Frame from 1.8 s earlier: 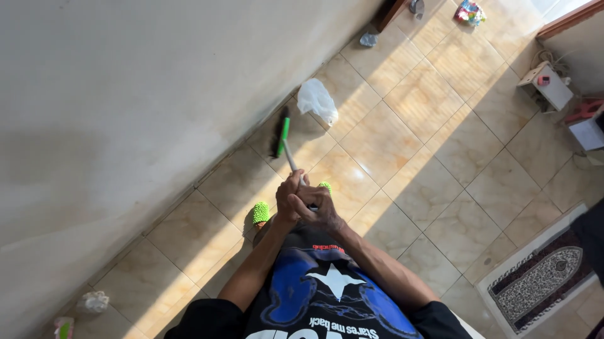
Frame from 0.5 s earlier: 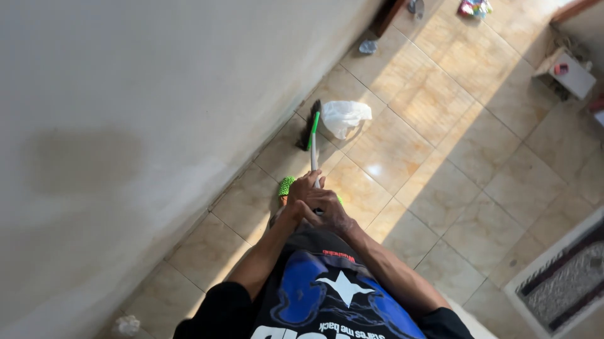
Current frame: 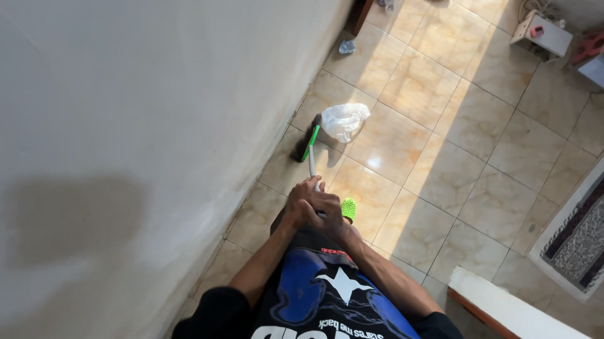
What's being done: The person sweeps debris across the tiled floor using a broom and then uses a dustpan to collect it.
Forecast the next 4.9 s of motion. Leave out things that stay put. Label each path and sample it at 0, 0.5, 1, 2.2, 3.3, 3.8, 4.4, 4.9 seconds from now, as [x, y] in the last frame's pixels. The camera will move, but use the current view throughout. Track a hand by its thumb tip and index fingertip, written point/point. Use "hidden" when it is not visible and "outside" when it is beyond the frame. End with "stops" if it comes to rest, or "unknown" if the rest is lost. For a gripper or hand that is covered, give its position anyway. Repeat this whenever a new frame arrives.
green broom with black bristles: [311, 151] [308, 152] [306, 150] [318, 147] [385, 111] [350, 126] [357, 142] [379, 139]
white plastic bag: [344, 121] [344, 121] [344, 121] [344, 121] [388, 94] [427, 69] stops
left hand: [324, 186]/[318, 178] [324, 183]/[319, 176] [323, 184]/[317, 177] [329, 173]/[325, 164] [383, 147]/[375, 141] [371, 161]/[361, 156] [382, 173]/[376, 169] [389, 181]/[385, 174]
right hand: [304, 203]/[311, 215] [308, 197]/[315, 206] [309, 196]/[314, 207] [311, 179]/[316, 190] [359, 172]/[365, 175] [370, 176]/[380, 182] [381, 199]/[393, 203] [382, 220]/[385, 219]

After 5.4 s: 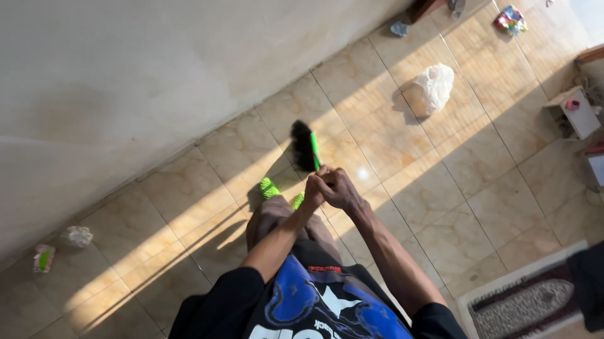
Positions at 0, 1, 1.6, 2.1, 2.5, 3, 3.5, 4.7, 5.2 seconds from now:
green broom with black bristles: [315, 153] [318, 148] [186, 188] [150, 177] [186, 165] [225, 159] [231, 157] [243, 139] [248, 139]
left hand: [330, 176]/[336, 173] [325, 181]/[322, 175] [235, 205]/[235, 198] [206, 203]/[204, 198] [218, 203]/[220, 195] [237, 201]/[241, 193] [251, 194]/[249, 183] [249, 181]/[248, 167] [254, 184]/[251, 175]
right hand: [315, 180]/[319, 188] [297, 206]/[304, 210] [221, 213]/[229, 221] [202, 200]/[200, 215] [192, 211]/[200, 223] [206, 211]/[211, 223] [222, 203]/[223, 213] [221, 196]/[219, 206] [226, 201]/[223, 211]

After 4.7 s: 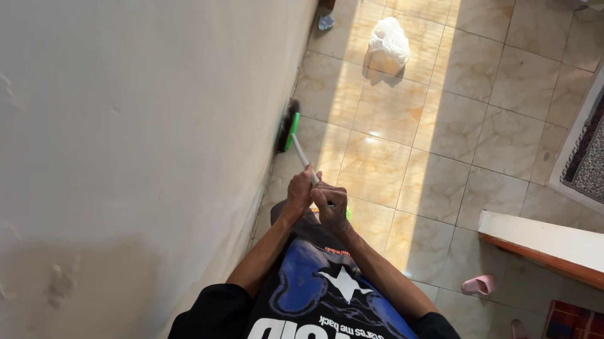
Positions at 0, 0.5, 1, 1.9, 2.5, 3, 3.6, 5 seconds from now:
green broom with black bristles: [296, 141] [300, 138] [312, 135] [377, 109] [430, 144] [447, 134] [425, 109] outside
white plastic bag: [389, 44] [389, 44] [389, 44] [389, 44] [389, 44] [389, 44] [389, 44] outside
left hand: [321, 174]/[311, 165] [326, 175]/[317, 170] [328, 176]/[322, 168] [379, 150]/[368, 150] [408, 175]/[409, 164] [423, 176]/[431, 164] [415, 161]/[415, 152] [519, 56]/[514, 45]
right hand: [315, 190]/[318, 200] [321, 190]/[324, 201] [322, 193]/[325, 203] [371, 169]/[379, 177] [432, 157]/[425, 174] [453, 174]/[447, 185] [449, 162]/[442, 173] [575, 45]/[575, 58]

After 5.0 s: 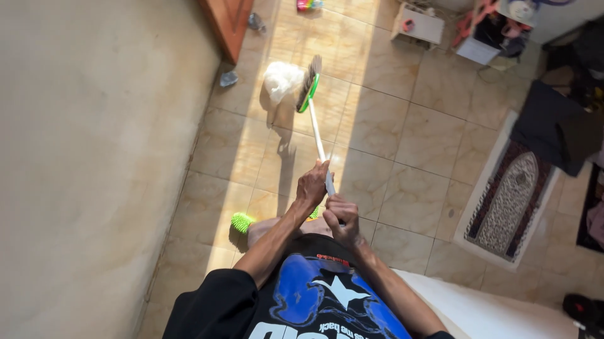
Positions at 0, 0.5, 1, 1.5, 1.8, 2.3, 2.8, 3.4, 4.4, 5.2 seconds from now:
green broom with black bristles: [313, 113] [207, 211] [175, 250] [169, 255] [197, 237] [206, 237] [168, 280] [180, 268] [186, 254] [199, 247]
white plastic bag: [283, 82] [164, 211] stops
left hand: [332, 174]/[328, 162] [257, 216]/[252, 212] [220, 256]/[225, 253] [230, 258]/[224, 249] [252, 234]/[246, 225] [253, 228]/[246, 221] [230, 273]/[221, 264] [245, 256]/[237, 245] [245, 243]/[241, 236] [248, 245]/[243, 239]
right hand: [325, 210]/[334, 217] [237, 253]/[251, 257] [187, 327]/[201, 324] [209, 297]/[215, 299] [227, 276]/[239, 278] [232, 282]/[223, 276] [216, 317]/[234, 306] [224, 310]/[231, 299] [221, 304]/[236, 292] [225, 305]/[239, 299]

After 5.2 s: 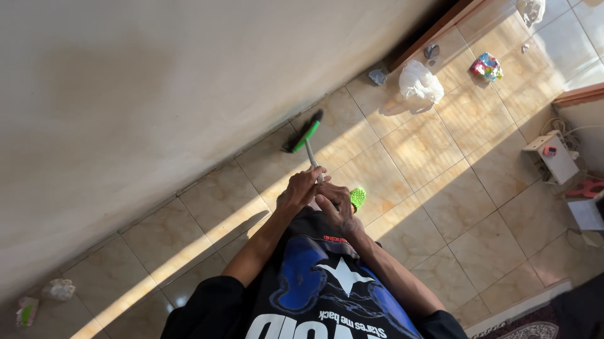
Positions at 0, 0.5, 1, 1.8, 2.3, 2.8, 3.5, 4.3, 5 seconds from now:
green broom with black bristles: [309, 145] [320, 147] [346, 156] [321, 169] [325, 175] [322, 164] [332, 157] [360, 173] [391, 155]
left hand: [327, 179]/[323, 172] [327, 184]/[323, 177] [342, 190]/[337, 186] [340, 195]/[334, 191] [350, 198]/[345, 191] [350, 195]/[342, 190] [353, 194]/[346, 186] [375, 192]/[369, 176] [395, 182]/[385, 169]
right hand: [319, 197]/[324, 203] [310, 201]/[312, 205] [315, 213]/[317, 217] [329, 230]/[332, 230] [340, 222]/[343, 225] [342, 224]/[350, 231] [341, 222]/[342, 225] [364, 198]/[362, 203] [402, 188]/[402, 197]

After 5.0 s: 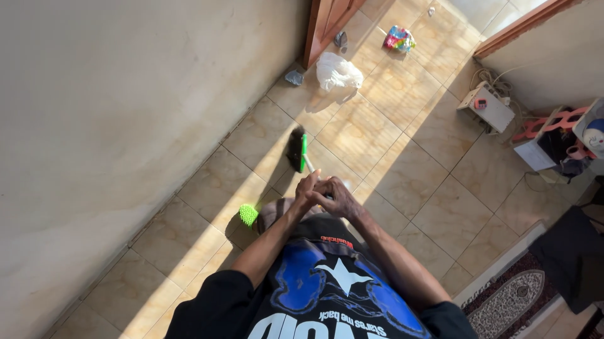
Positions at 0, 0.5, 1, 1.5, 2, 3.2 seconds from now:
green broom with black bristles: [306, 158] [303, 147] [326, 147] [267, 139] [249, 153] [227, 161]
left hand: [328, 180]/[318, 169] [326, 179]/[317, 170] [329, 173]/[327, 165] [295, 173]/[291, 166] [280, 184]/[277, 176] [258, 190]/[254, 183]
right hand: [308, 194]/[315, 202] [319, 195]/[321, 203] [312, 189]/[320, 195] [287, 195]/[289, 201] [275, 201]/[281, 214] [236, 207]/[240, 213]

